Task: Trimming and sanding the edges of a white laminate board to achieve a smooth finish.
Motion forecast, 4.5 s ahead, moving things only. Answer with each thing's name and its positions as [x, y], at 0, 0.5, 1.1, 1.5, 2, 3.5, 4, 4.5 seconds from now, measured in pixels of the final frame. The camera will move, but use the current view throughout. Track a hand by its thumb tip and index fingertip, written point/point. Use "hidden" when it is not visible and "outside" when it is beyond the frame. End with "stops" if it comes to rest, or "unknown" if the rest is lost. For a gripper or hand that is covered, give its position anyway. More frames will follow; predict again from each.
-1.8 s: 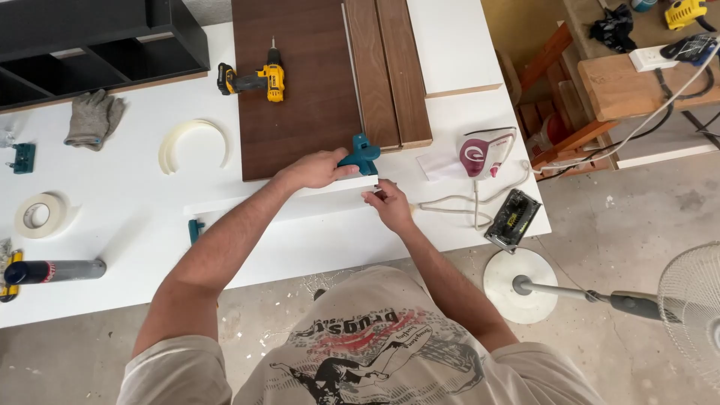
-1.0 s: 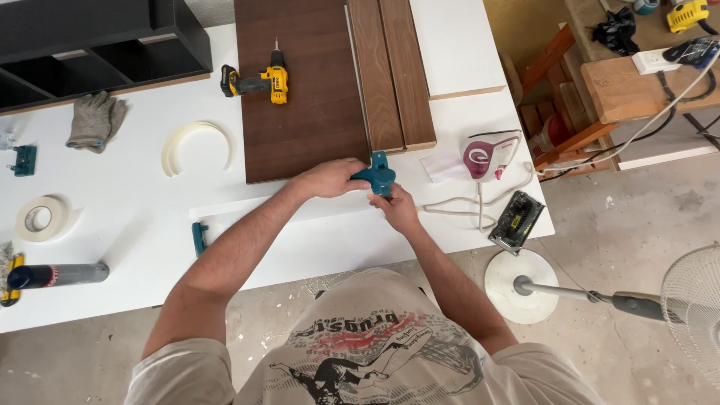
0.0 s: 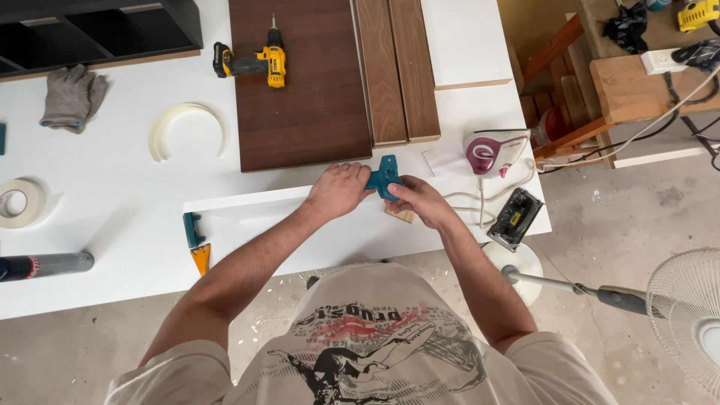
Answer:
teal T-shaped end cutter: [382, 180] [403, 179] [443, 200] [373, 231] [353, 235] [226, 197] [227, 200] [229, 203]
white laminate board: [281, 205] [285, 206] [281, 206] [287, 201] [287, 200] [299, 197] [308, 196] [305, 198]
left hand: [373, 190]/[365, 171] [371, 196]/[367, 152] [356, 194]/[360, 168] [321, 197]/[321, 173] [257, 203]/[253, 176] [234, 206]/[227, 205] [218, 209]/[222, 200] [203, 181]/[214, 193]
right hand: [389, 185]/[389, 186] [415, 169]/[413, 166] [458, 215]/[428, 214] [370, 240]/[369, 249] [360, 255]/[360, 239] [235, 210]/[226, 192] [236, 214]/[244, 196] [235, 217]/[241, 200]

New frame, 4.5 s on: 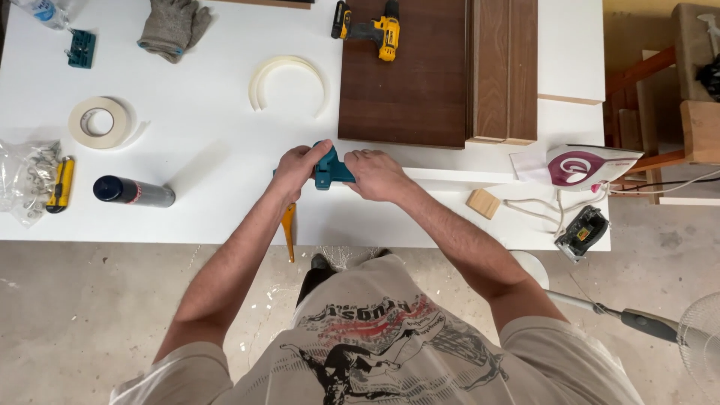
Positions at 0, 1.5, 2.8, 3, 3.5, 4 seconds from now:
teal T-shaped end cutter: [332, 170] [197, 147] stops
white laminate board: [421, 179] [398, 226] [402, 214] [404, 216] [402, 216] [395, 216]
small teal edge trimmer: [282, 186] [282, 186] [282, 186] [275, 185] [277, 154] [330, 275]
yellow scraper: [289, 230] [289, 230] [289, 230] [289, 230] [270, 191] [264, 175]
left hand: [329, 143]/[321, 157] [314, 177]/[306, 165] [287, 204]/[261, 198] [284, 198]/[257, 193] [283, 168]/[269, 143] [331, 241]/[343, 235]
right hand: [347, 184]/[353, 169] [387, 261]/[384, 251] [366, 256]/[380, 233] [339, 258]/[343, 244] [269, 199]/[279, 188] [335, 274]/[357, 271]

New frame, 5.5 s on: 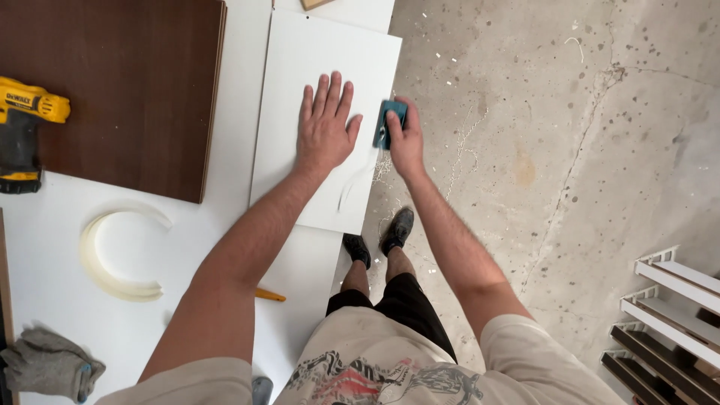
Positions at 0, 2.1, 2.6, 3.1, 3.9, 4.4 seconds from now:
small teal edge trimmer: [389, 125] outside stops
yellow scraper: [268, 295] [268, 295] [268, 295] [268, 295] [287, 297] [346, 267]
black hand sanding block: hidden hidden hidden [312, 214] [295, 198] [295, 198]
left hand: [361, 115]/[350, 82] [359, 115]/[353, 85] [357, 114]/[351, 85] [327, 103]/[331, 89] [349, 87]/[335, 92] [350, 89]/[339, 84]

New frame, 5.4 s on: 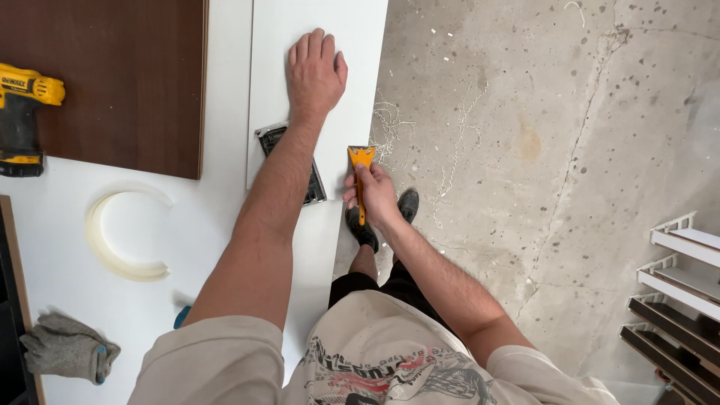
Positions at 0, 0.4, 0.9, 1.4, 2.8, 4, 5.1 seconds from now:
yellow scraper: [361, 177] [371, 135] [382, 67] [432, 53] [286, 278] stops
black hand sanding block: [290, 165] [290, 165] [290, 165] [290, 165] [399, 192] [391, 37] [365, 197]
left hand: [338, 55]/[331, 40] [337, 57]/[332, 42] [336, 59]/[331, 47] [332, 58]/[329, 45] [345, 68]/[328, 32] [343, 73]/[328, 34] [333, 66]/[327, 36]
right hand: [359, 166]/[358, 173] [369, 121]/[365, 126] [379, 51]/[373, 58] [426, 52]/[419, 52] [414, 186]/[405, 189] [405, 24]/[399, 41] [371, 181]/[373, 180]

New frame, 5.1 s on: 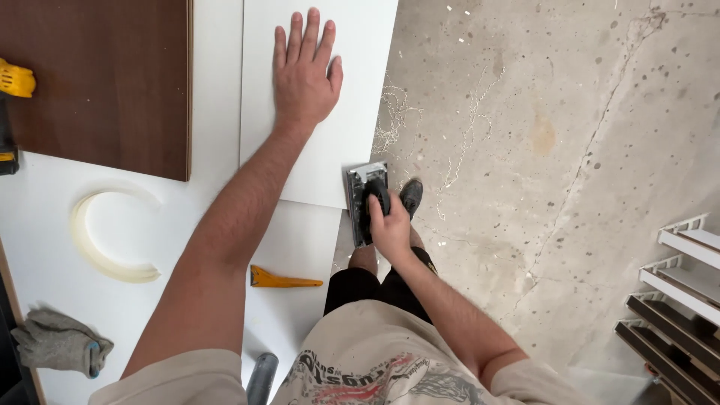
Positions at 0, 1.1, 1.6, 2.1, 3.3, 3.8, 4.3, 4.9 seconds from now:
white laminate board: [315, 88] [320, 92] [316, 95] [311, 106] hidden hidden hidden [315, 90]
yellow scraper: [280, 280] [280, 280] [280, 280] [280, 280] [303, 281] [358, 240] [363, 212] [387, 75]
black hand sanding block: [369, 204] [410, 17] [390, 76] [361, 198] [304, 241] stops
left hand: [339, 59]/[333, 24] [338, 57]/[335, 25] [335, 55]/[335, 23] [330, 56]/[329, 47] unknown
right hand: [377, 186]/[379, 184] outside/[415, 20] [395, 64]/[396, 66] [364, 185]/[370, 178] [302, 287]/[309, 276] [357, 229]/[354, 231] [361, 197]/[360, 201] [387, 57]/[381, 58]

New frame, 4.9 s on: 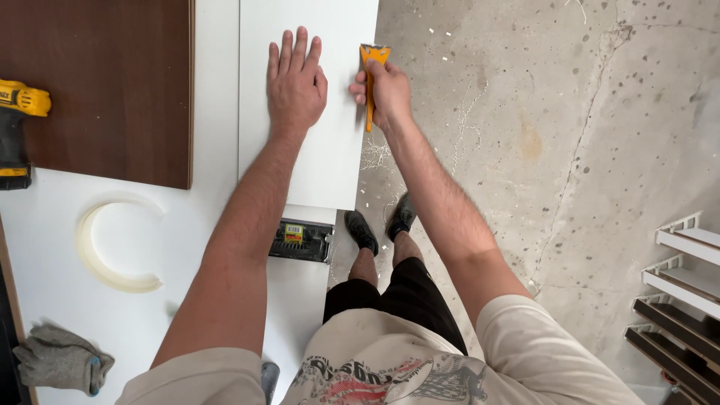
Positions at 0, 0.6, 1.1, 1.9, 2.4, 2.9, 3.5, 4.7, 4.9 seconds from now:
yellow scraper: [372, 79] [321, 240] [282, 279] stops
black hand sanding block: [299, 240] [299, 240] [308, 224] [389, 198] [374, 107] [370, 124] [387, 19] [362, 159] [361, 164]
right hand: [372, 62]/[367, 64] [324, 247]/[318, 222] [294, 250]/[282, 231] [399, 190]/[392, 184] [389, 91]/[381, 104] [386, 110]/[381, 122] outside/[397, 16] [365, 156]/[371, 153] [365, 152]/[370, 147]

